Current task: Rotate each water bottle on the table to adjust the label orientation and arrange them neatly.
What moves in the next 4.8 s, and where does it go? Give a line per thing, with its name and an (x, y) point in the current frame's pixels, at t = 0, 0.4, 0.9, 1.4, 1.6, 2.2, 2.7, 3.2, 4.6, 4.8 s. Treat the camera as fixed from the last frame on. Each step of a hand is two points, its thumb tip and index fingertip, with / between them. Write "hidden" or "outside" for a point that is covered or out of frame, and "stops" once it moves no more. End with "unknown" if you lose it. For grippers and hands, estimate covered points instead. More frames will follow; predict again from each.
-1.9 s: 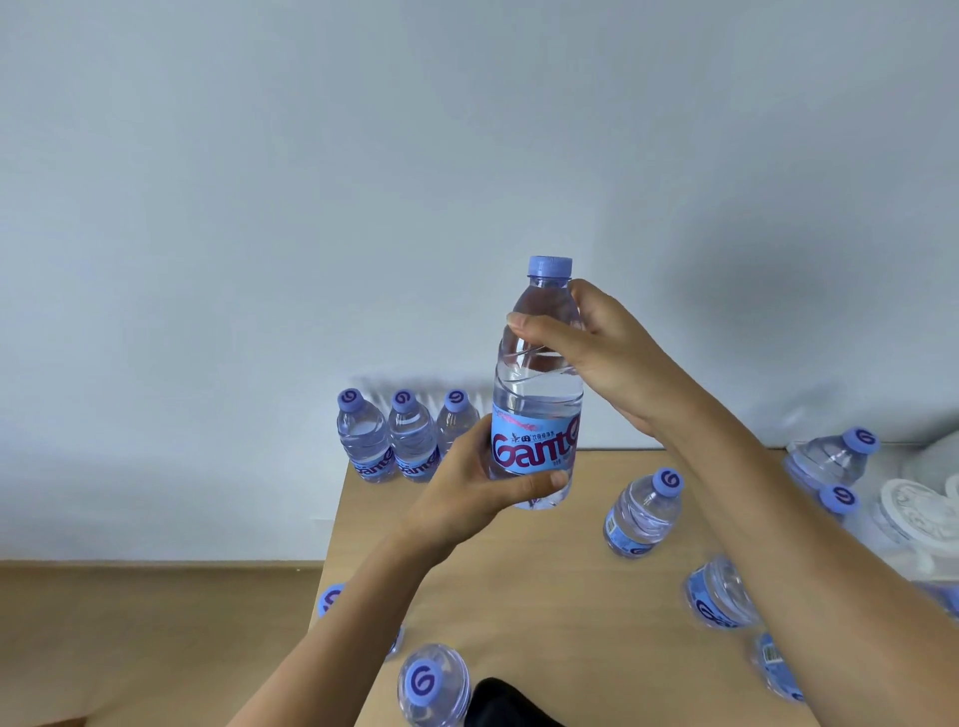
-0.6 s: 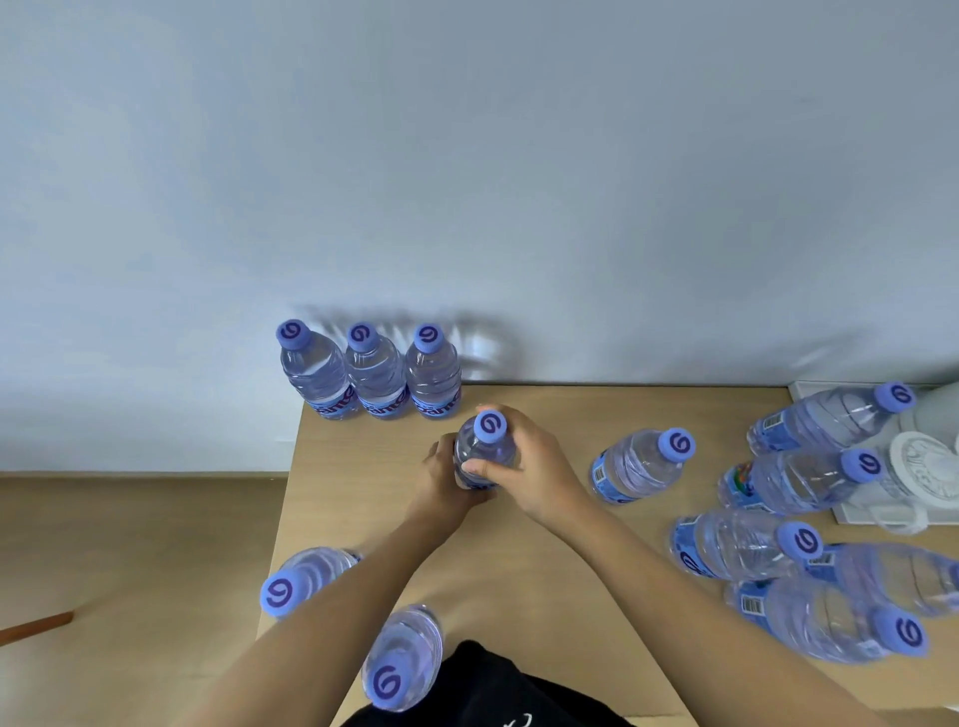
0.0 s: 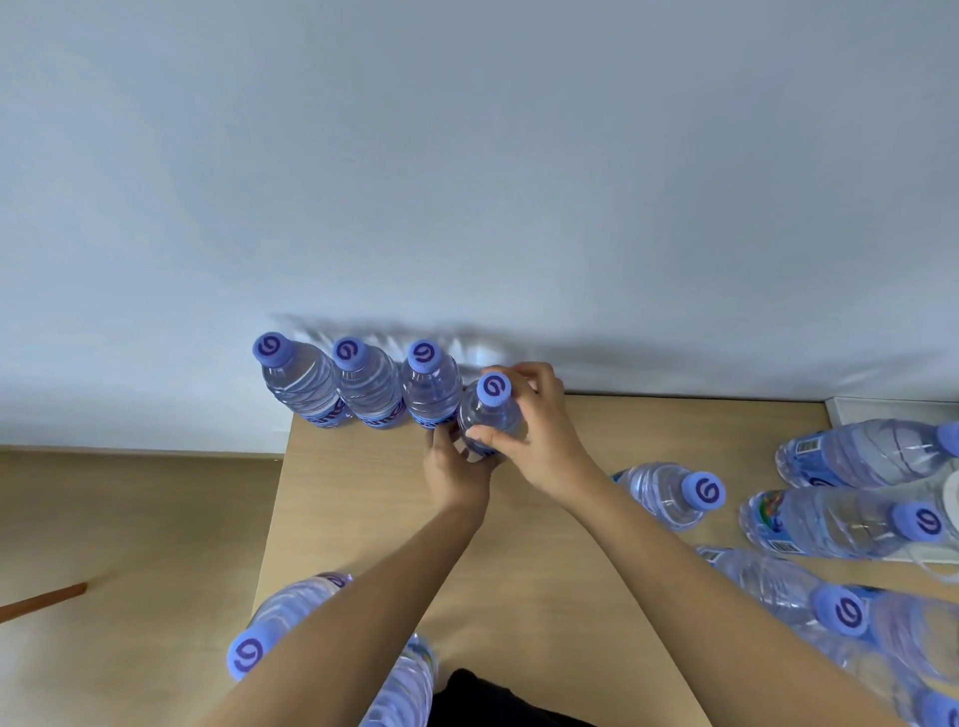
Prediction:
clear water bottle with blue cap and label: (489, 415) (496, 393) (496, 383) (505, 433) stops
clear water bottle with blue cap and label: (664, 493) (664, 493) (664, 493) (664, 493) (664, 493) (651, 496) (658, 512) (699, 486) (755, 446) (737, 435)
left hand: (498, 456)/(466, 425) (496, 440)/(470, 432) (502, 429)/(477, 430) (546, 460)/(523, 435) (585, 478)/(569, 447) (605, 534)/(590, 498) (648, 625)/(601, 491) (752, 717)/(703, 578) outside/(775, 597) outside/(771, 612)
right hand: (469, 431)/(484, 380) (475, 411)/(508, 368) (479, 401)/(513, 362) (558, 405)/(572, 364) (619, 423)/(632, 387) (631, 483)/(670, 472) (677, 463)/(689, 502) (813, 340)/(775, 389) (912, 359)/outside (896, 276)/(887, 251)

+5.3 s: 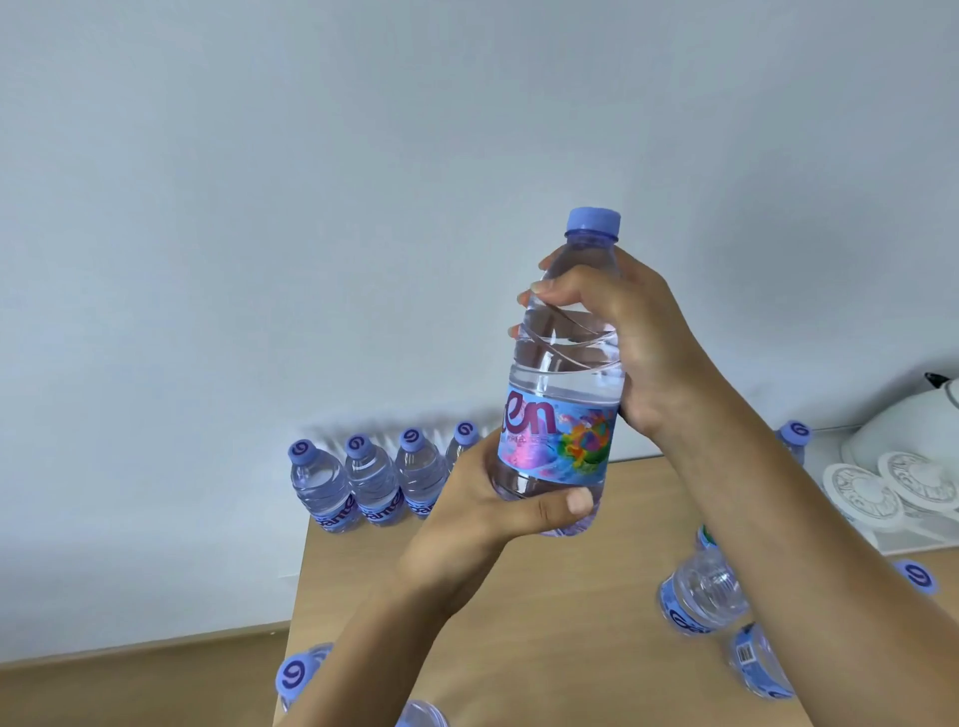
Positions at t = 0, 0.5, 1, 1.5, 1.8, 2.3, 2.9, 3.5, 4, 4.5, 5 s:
clear water bottle with blue cap and label: (563, 375) (556, 360) (563, 368) (554, 361) (549, 368) (540, 376) (538, 420) (523, 524) (523, 554) (525, 513) (517, 474)
left hand: (594, 500)/(593, 452) (608, 487)/(568, 432) (596, 496)/(595, 448) (605, 491)/(588, 443) (588, 497)/(595, 451) (576, 495)/(576, 451) (566, 515)/(554, 462) (534, 596)/(520, 527) (528, 608)/(516, 552) (531, 558)/(516, 514) (519, 517)/(502, 506)
right hand: (534, 301)/(548, 280) (511, 294)/(542, 267) (547, 298)/(529, 254) (526, 297)/(522, 255) (523, 296)/(507, 265) (532, 258)/(504, 299) (524, 329)/(507, 356) (519, 502)/(513, 491) (522, 548)/(514, 516) (529, 508)/(523, 477) (520, 466)/(518, 439)

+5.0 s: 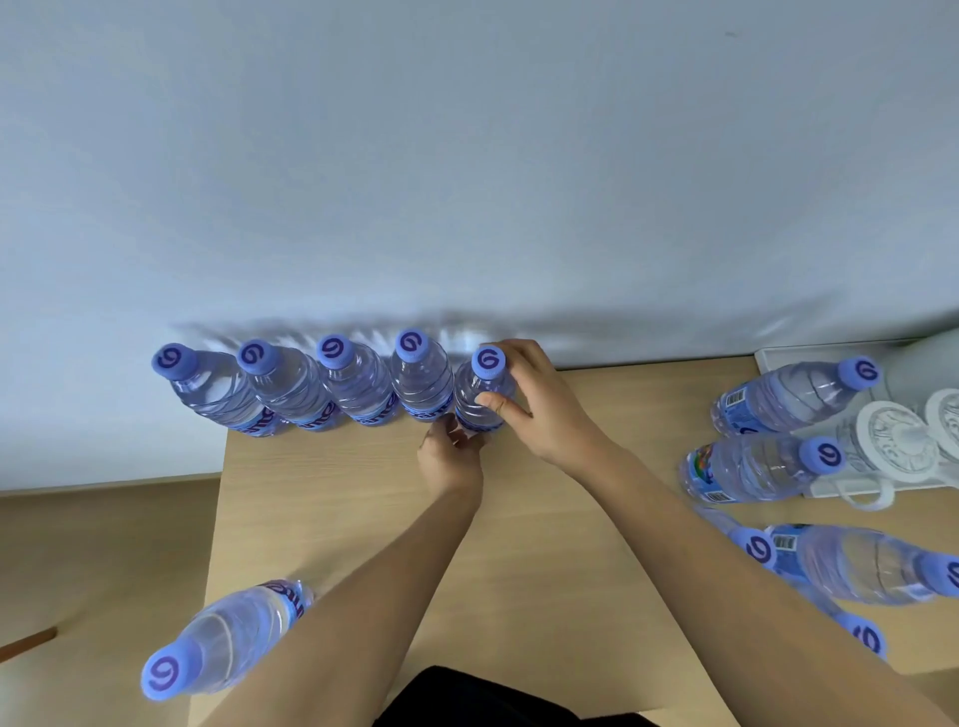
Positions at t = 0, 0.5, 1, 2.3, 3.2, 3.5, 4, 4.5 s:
clear water bottle with blue cap and label: (482, 391) (485, 368) (482, 378) stops
clear water bottle with blue cap and label: (731, 534) (731, 534) (731, 534) (693, 548) (657, 514) (628, 472) (645, 489) (609, 481)
left hand: (482, 435)/(463, 419) (478, 420)/(463, 417) (505, 439)/(480, 424) (626, 555)/(621, 525) (679, 647)/(656, 550) (661, 597)/(615, 531) (693, 701)/(642, 544) (666, 674)/(599, 550)
right hand: (485, 390)/(486, 352) (484, 371)/(493, 330) (486, 380)/(508, 329) (672, 530)/(710, 512) (679, 423)/(674, 446) (639, 369)/(642, 352) (657, 369)/(662, 375) (576, 363)/(631, 326)

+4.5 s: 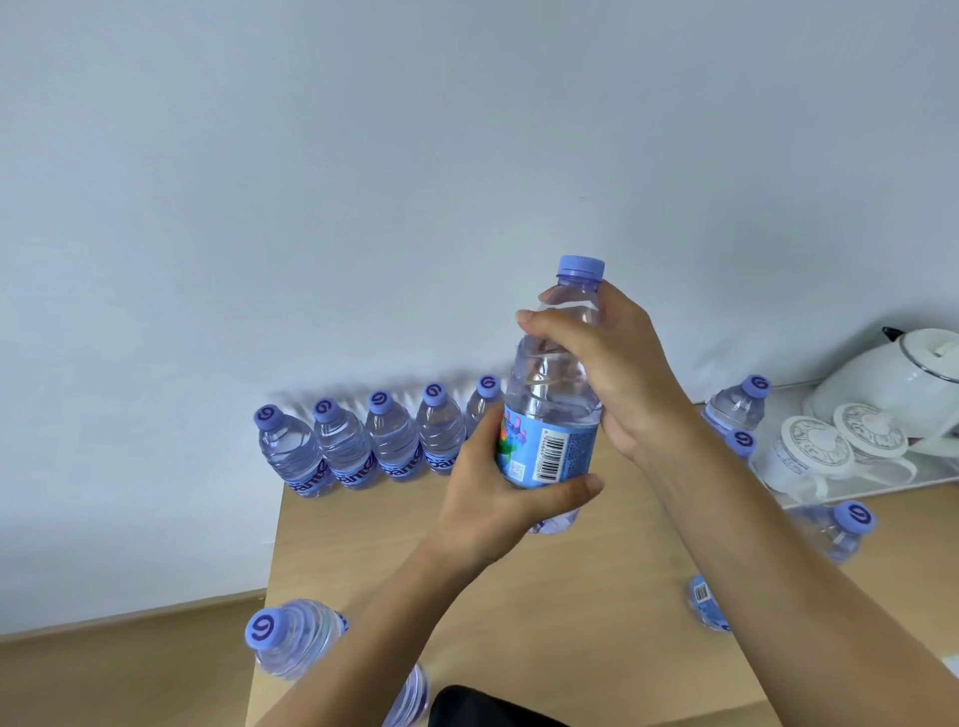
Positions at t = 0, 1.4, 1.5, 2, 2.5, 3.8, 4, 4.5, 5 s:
clear water bottle with blue cap and label: (554, 396) (525, 368) (525, 369) (540, 363) (548, 361) (535, 353) (517, 360) (372, 395) (245, 482)
left hand: (597, 488)/(555, 436) (570, 475)/(536, 421) (574, 477)/(534, 419) (586, 485)/(563, 439) (593, 487)/(554, 415) (572, 480)/(545, 427) (561, 481)/(535, 427) (428, 482)/(417, 432) (313, 551)/(307, 490)
right hand: (520, 316)/(543, 304) (493, 307)/(521, 283) (493, 309)/(521, 287) (520, 313)/(521, 283) (533, 310)/(536, 290) (528, 291)/(522, 262) (517, 272)/(511, 277) (380, 313)/(377, 311) (255, 457)/(267, 439)

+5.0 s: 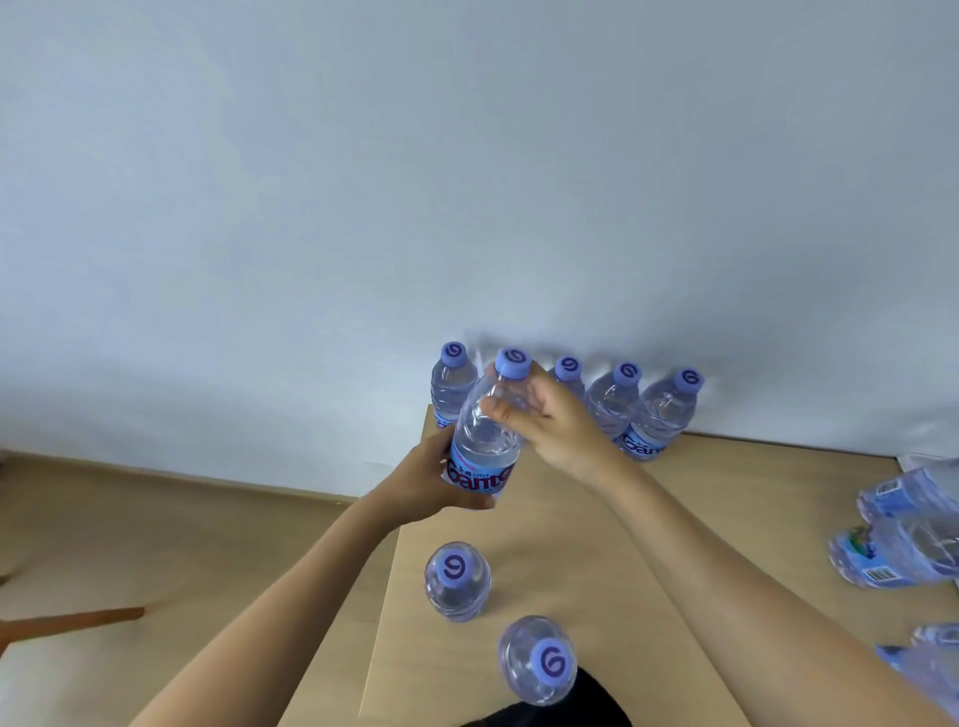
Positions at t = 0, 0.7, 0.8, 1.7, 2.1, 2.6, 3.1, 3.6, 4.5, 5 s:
clear water bottle with blue cap and label: (490, 426) (433, 458) (432, 453) (440, 422) (446, 467) stops
clear water bottle with blue cap and label: (457, 580) (457, 580) (457, 580) (457, 580) (457, 580) (458, 584) (451, 551) (497, 466) (583, 466) (610, 462)
left hand: (493, 503)/(490, 439) (460, 518)/(443, 466) (460, 513)/(443, 463) (463, 479)/(445, 437) (416, 509)/(410, 493) (415, 620)/(413, 592) (465, 628)/(433, 557) (541, 570)/(488, 492) (641, 612)/(582, 503) (669, 649)/(625, 514)
right hand: (480, 399)/(483, 381) (428, 476)/(433, 439) (426, 470)/(433, 435) (431, 441)/(453, 384) (462, 497)/(450, 491) (424, 622)/(425, 543) (423, 540)/(429, 533) (449, 387)/(458, 407) (563, 363)/(592, 359) (625, 394)/(633, 351)

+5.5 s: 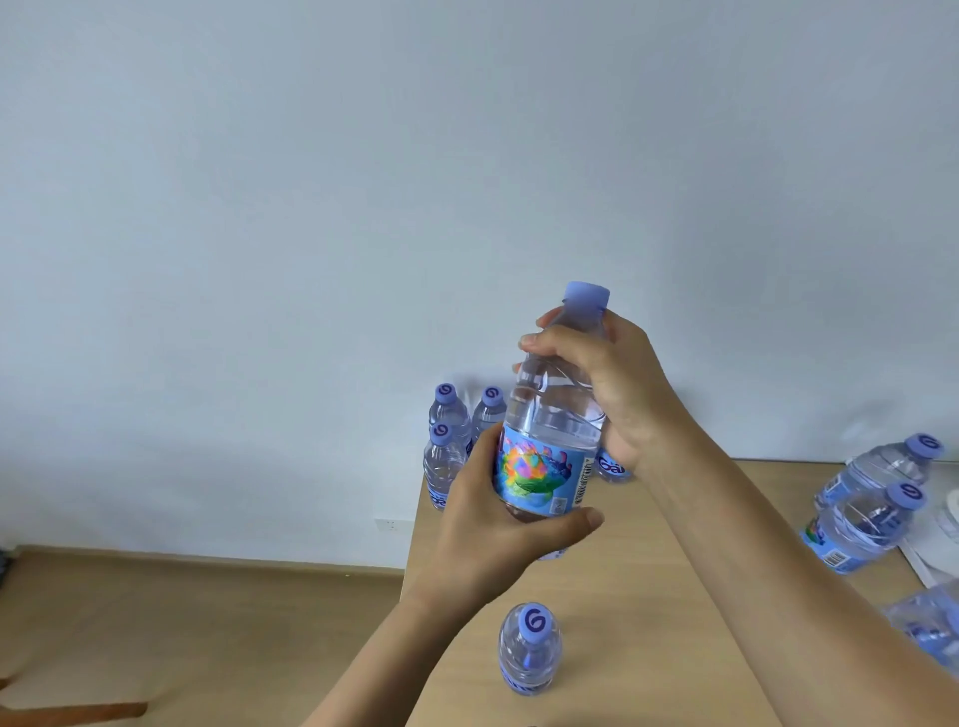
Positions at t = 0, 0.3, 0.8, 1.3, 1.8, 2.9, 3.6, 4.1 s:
clear water bottle with blue cap and label: (554, 417) (563, 406) (560, 399) (550, 387) (565, 384) (545, 399) (517, 466) (508, 536)
left hand: (598, 520)/(553, 440) (602, 520)/(569, 464) (606, 510)/(555, 436) (591, 498)/(550, 428) (601, 513)/(560, 434) (578, 501)/(549, 452) (531, 541)/(515, 495) (520, 582)/(499, 527)
right hand: (519, 346)/(542, 331) (541, 336)/(536, 310) (531, 331)/(547, 318) (530, 314)/(541, 305) (547, 333)/(541, 297) (529, 311)/(526, 315) (497, 437)/(500, 425) (493, 529)/(495, 488)

